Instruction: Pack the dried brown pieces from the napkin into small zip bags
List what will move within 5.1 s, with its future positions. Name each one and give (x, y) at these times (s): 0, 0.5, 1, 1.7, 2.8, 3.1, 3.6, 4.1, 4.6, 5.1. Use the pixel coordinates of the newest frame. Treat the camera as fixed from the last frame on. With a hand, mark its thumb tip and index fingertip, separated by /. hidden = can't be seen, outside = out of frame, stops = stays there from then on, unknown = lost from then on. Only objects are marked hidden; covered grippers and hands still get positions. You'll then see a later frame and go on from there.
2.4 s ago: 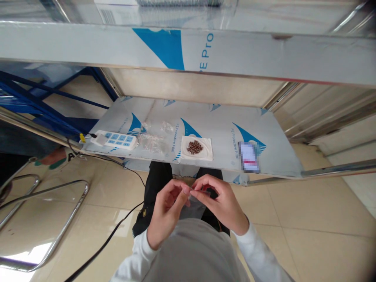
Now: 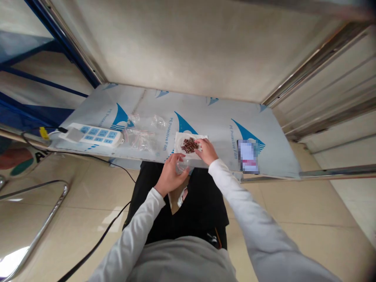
small clear zip bag: (182, 167) (179, 147) (188, 148) (181, 148) (187, 145) (187, 150) (181, 152) (181, 151) (183, 152) (187, 151)
left hand: (186, 168)/(184, 159) (182, 150)/(181, 141) (195, 146)/(190, 141) (186, 149)/(182, 143) (199, 151)/(186, 137) (198, 152)/(188, 138) (187, 152)/(183, 143) (186, 151)/(183, 143) (187, 152)/(183, 141) (193, 153)/(187, 136)
right hand: (195, 150)/(193, 144) (195, 140)/(192, 140) (186, 142)/(182, 142) (196, 145)/(193, 146) (190, 146)/(189, 146) (188, 150)/(188, 151) (199, 144)/(196, 142) (198, 140)/(196, 137) (194, 138)/(193, 133) (186, 156)/(184, 154)

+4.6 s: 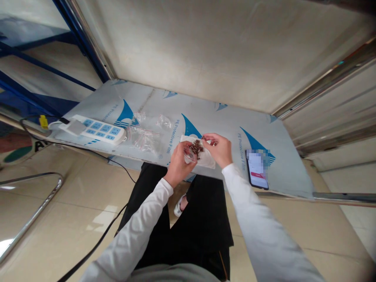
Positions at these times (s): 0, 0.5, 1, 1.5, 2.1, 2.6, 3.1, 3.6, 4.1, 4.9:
small clear zip bag: (189, 157) (195, 156) (194, 167) (197, 171) (199, 172) (201, 178) (205, 185) (215, 177) (229, 157) (232, 159)
small clear zip bag: (164, 122) (164, 122) (164, 122) (164, 122) (164, 122) (164, 122) (164, 122) (164, 122) (165, 124) (198, 179)
left hand: (194, 157)/(191, 144) (201, 160)/(196, 140) (192, 153)/(192, 155) (194, 159)/(193, 160) (198, 162)/(197, 163) (206, 169)/(207, 168) (203, 173)/(206, 178) (187, 155)/(192, 162) (163, 124)/(161, 124) (189, 170)/(186, 168)
right hand: (201, 142)/(200, 138) (194, 161)/(192, 159) (203, 166)/(204, 157) (204, 163)/(204, 161) (205, 164)/(202, 163) (210, 169)/(208, 170) (209, 173)/(208, 177) (227, 164)/(222, 166) (234, 144)/(239, 141) (201, 174)/(198, 170)

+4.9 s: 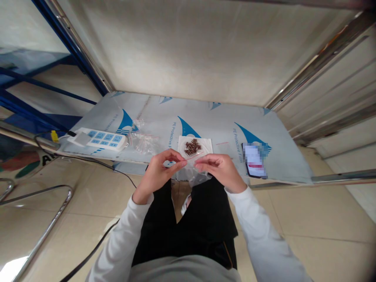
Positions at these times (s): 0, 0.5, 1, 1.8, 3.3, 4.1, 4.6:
small clear zip bag: (193, 170) (189, 175) (187, 175) (198, 182) (188, 181) (177, 176) (185, 164)
left hand: (186, 164)/(183, 163) (187, 171)/(185, 166) (182, 175)/(185, 173) (199, 182)/(196, 185) (196, 191)/(197, 166) (186, 178)/(183, 168) (195, 168)/(192, 156)
right hand: (197, 167)/(195, 164) (199, 165)/(196, 163) (195, 170)/(193, 174) (200, 177)/(195, 178) (192, 179)/(192, 188) (194, 147)/(191, 145) (188, 167)/(183, 162)

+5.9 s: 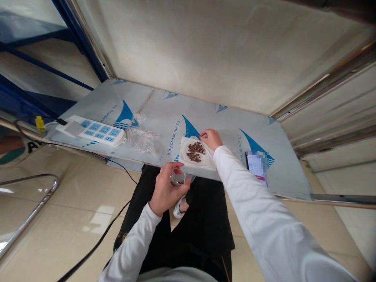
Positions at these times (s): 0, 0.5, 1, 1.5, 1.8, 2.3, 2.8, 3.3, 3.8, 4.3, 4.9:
small clear zip bag: (178, 178) (188, 179) (178, 179) (180, 178) (182, 179) (190, 183) (206, 199) (205, 195) (206, 193) (208, 195) (208, 191)
left hand: (187, 179)/(182, 166) (200, 181)/(195, 166) (188, 180)/(183, 167) (190, 179)/(184, 166) (193, 180)/(188, 166) (205, 186)/(196, 167) (192, 181)/(191, 180) (197, 184)/(195, 181) (200, 184)/(199, 183) (213, 187)/(212, 188) (203, 180)/(207, 188)
right hand: (200, 138)/(199, 137) (198, 176)/(190, 172) (203, 152)/(199, 148) (205, 152)/(202, 150) (203, 155)/(202, 151) (192, 191)/(191, 179) (218, 192)/(216, 185) (206, 190)/(206, 187) (210, 186)/(207, 184) (215, 188)/(214, 187) (212, 184)/(208, 184)

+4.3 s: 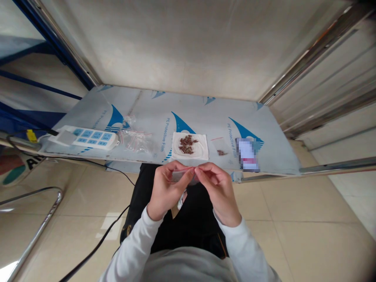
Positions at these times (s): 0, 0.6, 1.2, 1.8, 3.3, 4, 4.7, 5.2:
small clear zip bag: (187, 175) (190, 175) (218, 147) stops
small clear zip bag: (137, 142) (137, 142) (130, 146) (154, 157) (176, 175) stops
left hand: (195, 170)/(195, 171) (188, 166)/(194, 173) (138, 148)/(132, 148) (150, 153)/(147, 154) (181, 168)/(180, 177) (180, 177)/(183, 177) (168, 163)/(167, 171) (183, 179)/(185, 164)
right hand: (197, 170)/(197, 170) (197, 169)/(195, 170) (220, 138)/(230, 133) (172, 154)/(172, 140) (184, 179)/(176, 174) (185, 174)/(180, 178) (192, 169)/(181, 177) (183, 170)/(185, 181)

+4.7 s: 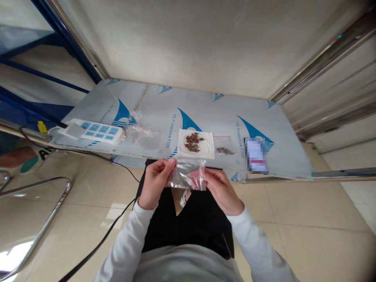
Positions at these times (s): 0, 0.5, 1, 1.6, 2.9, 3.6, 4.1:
small clear zip bag: (188, 174) (186, 175) (176, 173) (181, 162) (174, 163) stops
left hand: (175, 161)/(174, 169) (190, 178)/(193, 162) (185, 172)/(181, 161) (189, 161)/(186, 151) (184, 161)/(179, 151) (186, 162)/(181, 152) (183, 162)/(178, 153)
right hand: (200, 169)/(189, 176) (190, 169)/(191, 180) (196, 150)/(192, 149) (198, 147)/(194, 146) (198, 148)/(194, 146) (196, 151)/(194, 147) (193, 147)/(190, 148)

